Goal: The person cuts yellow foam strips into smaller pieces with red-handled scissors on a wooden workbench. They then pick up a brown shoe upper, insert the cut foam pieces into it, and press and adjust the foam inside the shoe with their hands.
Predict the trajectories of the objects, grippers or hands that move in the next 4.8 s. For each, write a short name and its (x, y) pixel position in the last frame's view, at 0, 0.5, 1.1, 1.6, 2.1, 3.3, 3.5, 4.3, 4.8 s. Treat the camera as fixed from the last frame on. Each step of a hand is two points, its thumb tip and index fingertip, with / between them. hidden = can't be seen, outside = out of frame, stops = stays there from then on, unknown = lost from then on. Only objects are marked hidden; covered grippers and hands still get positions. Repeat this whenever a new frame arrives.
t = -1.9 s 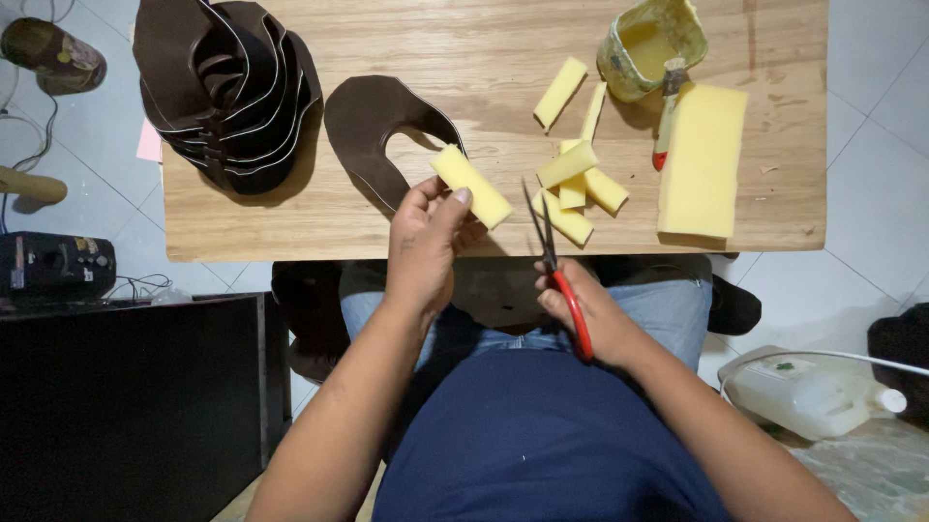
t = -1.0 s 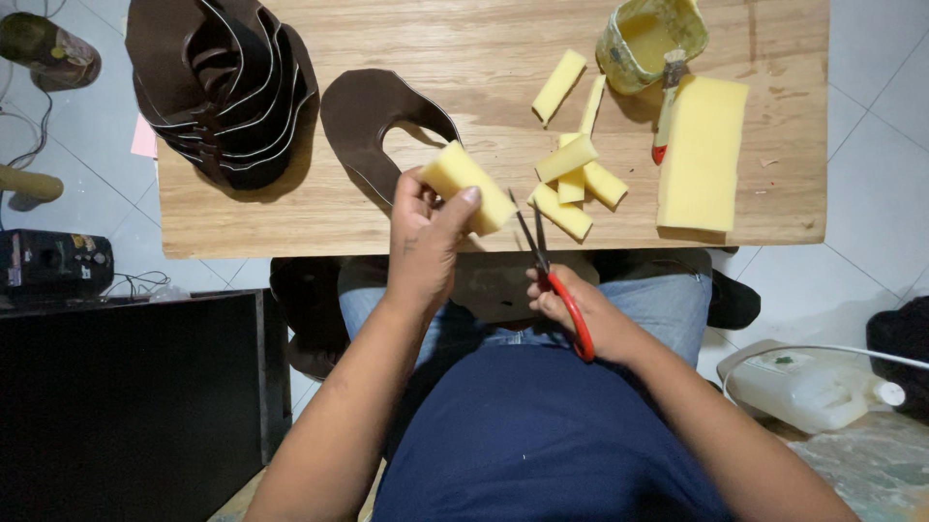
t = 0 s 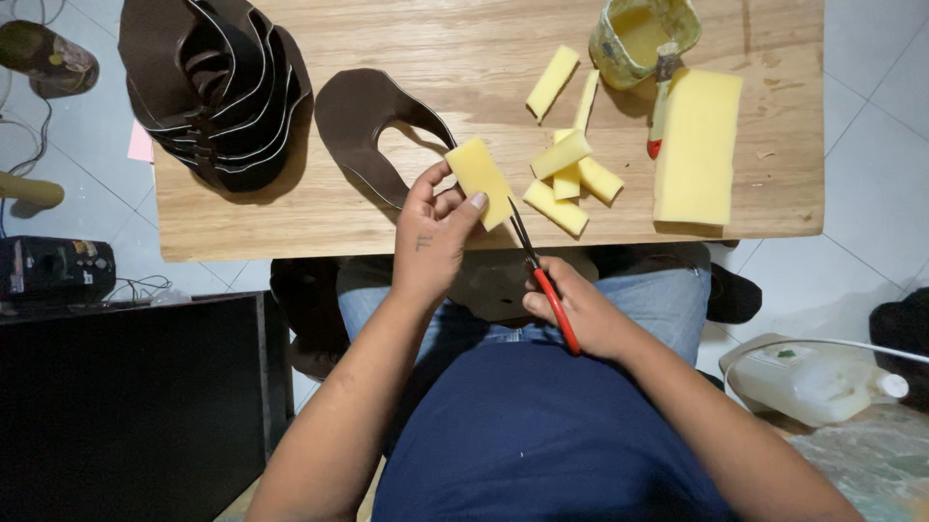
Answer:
left hand: (479, 200)/(458, 164) (488, 204)/(468, 172) (487, 205)/(470, 173) (478, 203)/(460, 178) (486, 211)/(485, 188) (484, 207)/(481, 185) stops

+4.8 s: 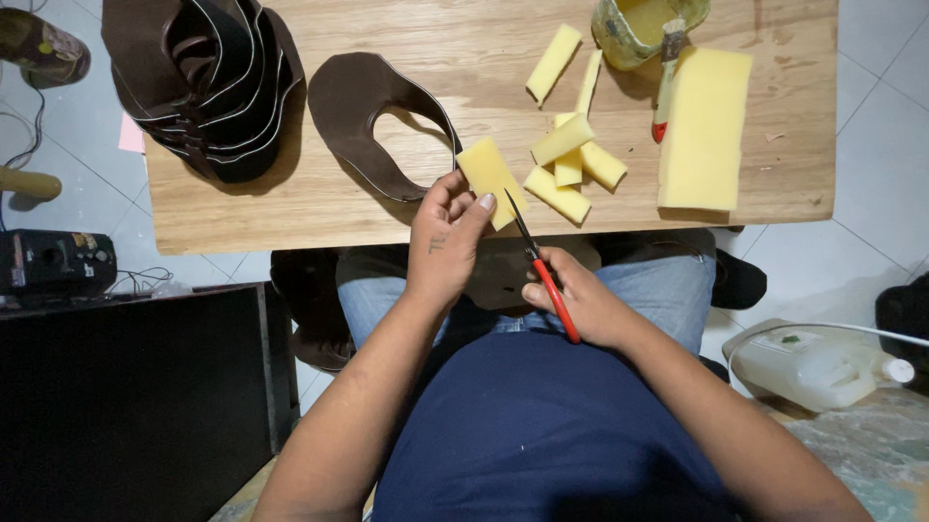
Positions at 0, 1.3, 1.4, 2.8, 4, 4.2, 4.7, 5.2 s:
red-handled scissors: (539, 261) (544, 260) (544, 260) (546, 221) (551, 264) (561, 252) (596, 205) (595, 207)
yellow foam piece: (491, 183) (492, 186) (493, 186) (501, 174) (490, 184) (506, 200) (539, 232) (541, 249)
left hand: (486, 198)/(478, 171) (495, 198)/(501, 181) (494, 199)/(480, 169) (501, 190)/(473, 142) (482, 203)/(498, 172) (495, 214)/(507, 185) (527, 261)/(542, 216) (536, 267)/(547, 233)
right hand: (525, 292)/(531, 258) (535, 284)/(546, 287) (536, 284)/(547, 286) (535, 243)/(541, 246) (539, 283)/(533, 259) (544, 268)/(533, 245) (553, 260)/(566, 217) (557, 260)/(568, 217)

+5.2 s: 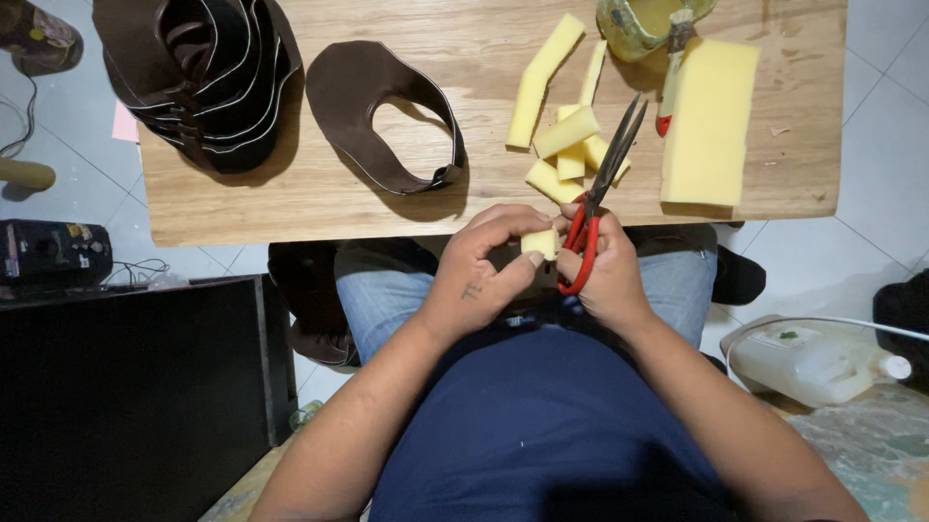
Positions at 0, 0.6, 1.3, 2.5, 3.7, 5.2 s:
red-handled scissors: (595, 202) (572, 215) (576, 212) (540, 258) (539, 256) (556, 203)
yellow foam piece: (540, 244) (541, 233) (523, 215) (503, 178) (500, 177) (495, 186)
left hand: (535, 263)/(547, 228) (528, 244)/(527, 203) (521, 231)/(513, 203) (499, 195)/(494, 167) (496, 191)/(469, 143) (488, 200)/(491, 152)
right hand: (556, 255)/(568, 211) (563, 252)/(540, 237) (551, 249)/(554, 227) (528, 289)/(533, 249) (532, 285)/(535, 266) (551, 230)/(567, 219)

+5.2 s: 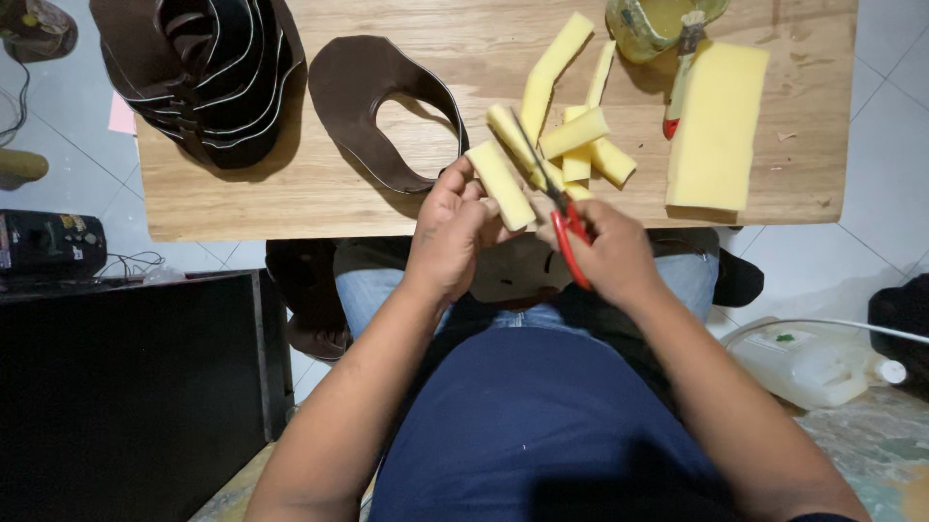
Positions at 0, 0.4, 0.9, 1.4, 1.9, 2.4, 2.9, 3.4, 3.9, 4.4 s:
red-handled scissors: (559, 203) (604, 132) stops
yellow foam piece: (499, 186) (502, 202) (511, 207) (549, 190) (545, 185) (559, 197) (552, 197) (567, 188) (549, 201) (554, 201)
brown shoe upper: (366, 94) (366, 94) (366, 94) (365, 118) (419, 101) (416, 166) (456, 305) (459, 312) (456, 315) (453, 317)
yellow foam strip: (515, 141) (498, 160) stops
left hand: (491, 200)/(496, 151) (501, 203)/(513, 185) (505, 229)/(511, 217) (399, 175)/(379, 150) (481, 233)/(453, 179) (451, 207)/(459, 203) (536, 249)/(519, 214) (517, 234)/(520, 235) (506, 235)/(496, 238) (506, 249)/(489, 236)
right hand: (554, 230)/(570, 220) (602, 168)/(635, 143) (529, 233)/(529, 217) (526, 213)/(527, 196) (529, 195)/(522, 174) (545, 193)/(535, 186) (527, 217)/(530, 199) (545, 196)/(551, 185) (518, 234)/(531, 197) (526, 235)/(540, 195)

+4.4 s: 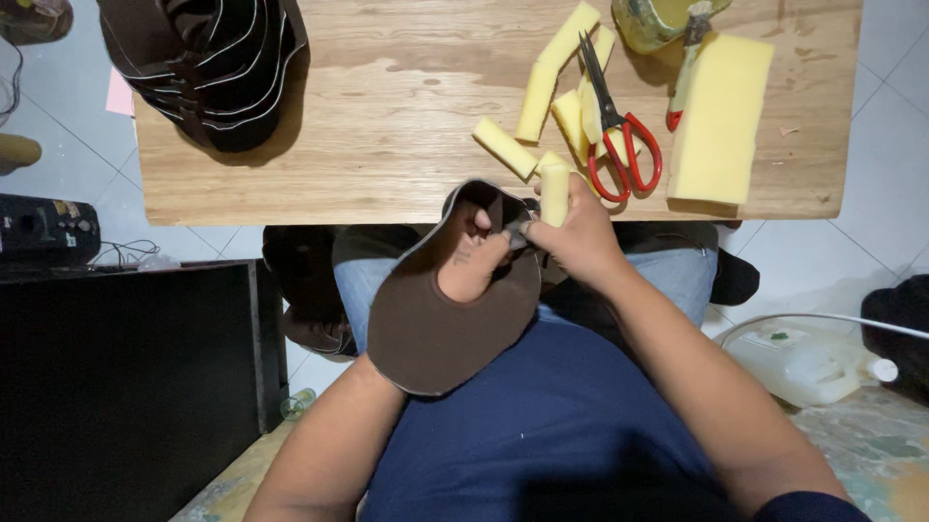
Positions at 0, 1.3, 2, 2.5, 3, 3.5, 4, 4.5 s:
yellow foam piece: (555, 194) (563, 197) (566, 209) (571, 201) (555, 211) (547, 211) (543, 201) (522, 195)
brown shoe upper: (453, 306) (433, 324) (442, 313) (469, 311) (463, 315) (432, 273) (445, 250) (416, 227)
left hand: (506, 241)/(490, 228) (496, 209)/(495, 222) (530, 225)/(522, 234) (512, 246)/(513, 224) (518, 243)/(510, 233) (509, 248)/(508, 236) (509, 235)/(509, 223) (479, 206)/(473, 182)
right hand: (526, 227)/(541, 187) (537, 232)/(536, 204) (535, 235)/(549, 201) (538, 228)/(553, 191) (529, 233)/(540, 209) (525, 239)/(537, 217) (525, 224)/(544, 190) (525, 206)/(518, 189)

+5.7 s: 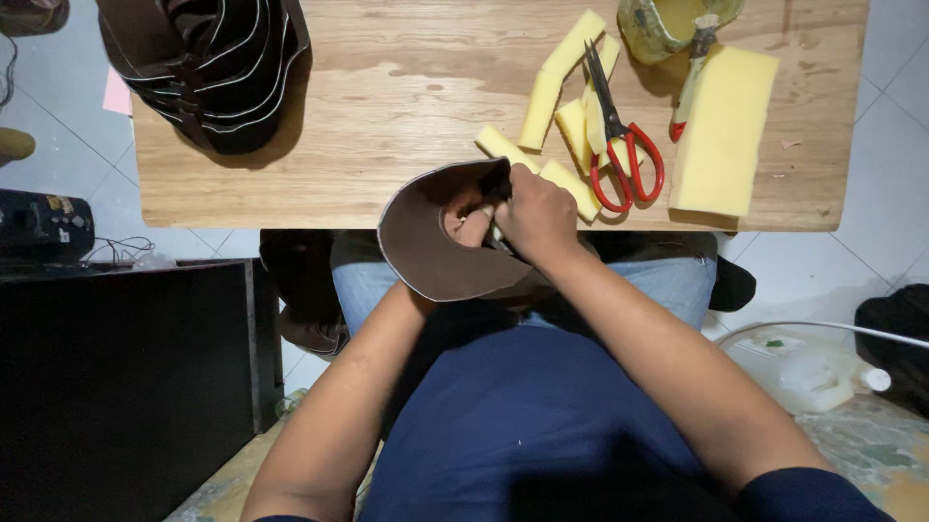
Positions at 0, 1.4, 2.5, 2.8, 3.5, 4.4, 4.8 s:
yellow foam piece: (499, 232) hidden (489, 219) (493, 227) (497, 231) (520, 252) (511, 247)
brown shoe upper: (438, 236) (448, 285) (447, 280) (428, 260) (422, 259) (463, 278) (447, 286)
left hand: (491, 207)/(500, 185) (508, 253)/(494, 233) (501, 260)/(500, 230) (484, 245)/(479, 207) (482, 243)/(486, 199) (515, 282)/(529, 226) (497, 263)/(501, 200)
right hand: (497, 194)/(511, 184) (508, 220)/(525, 218) (502, 233)/(507, 211) (489, 209)/(499, 195) (489, 207)/(494, 191) (506, 202)/(502, 184) (513, 224)/(505, 203)

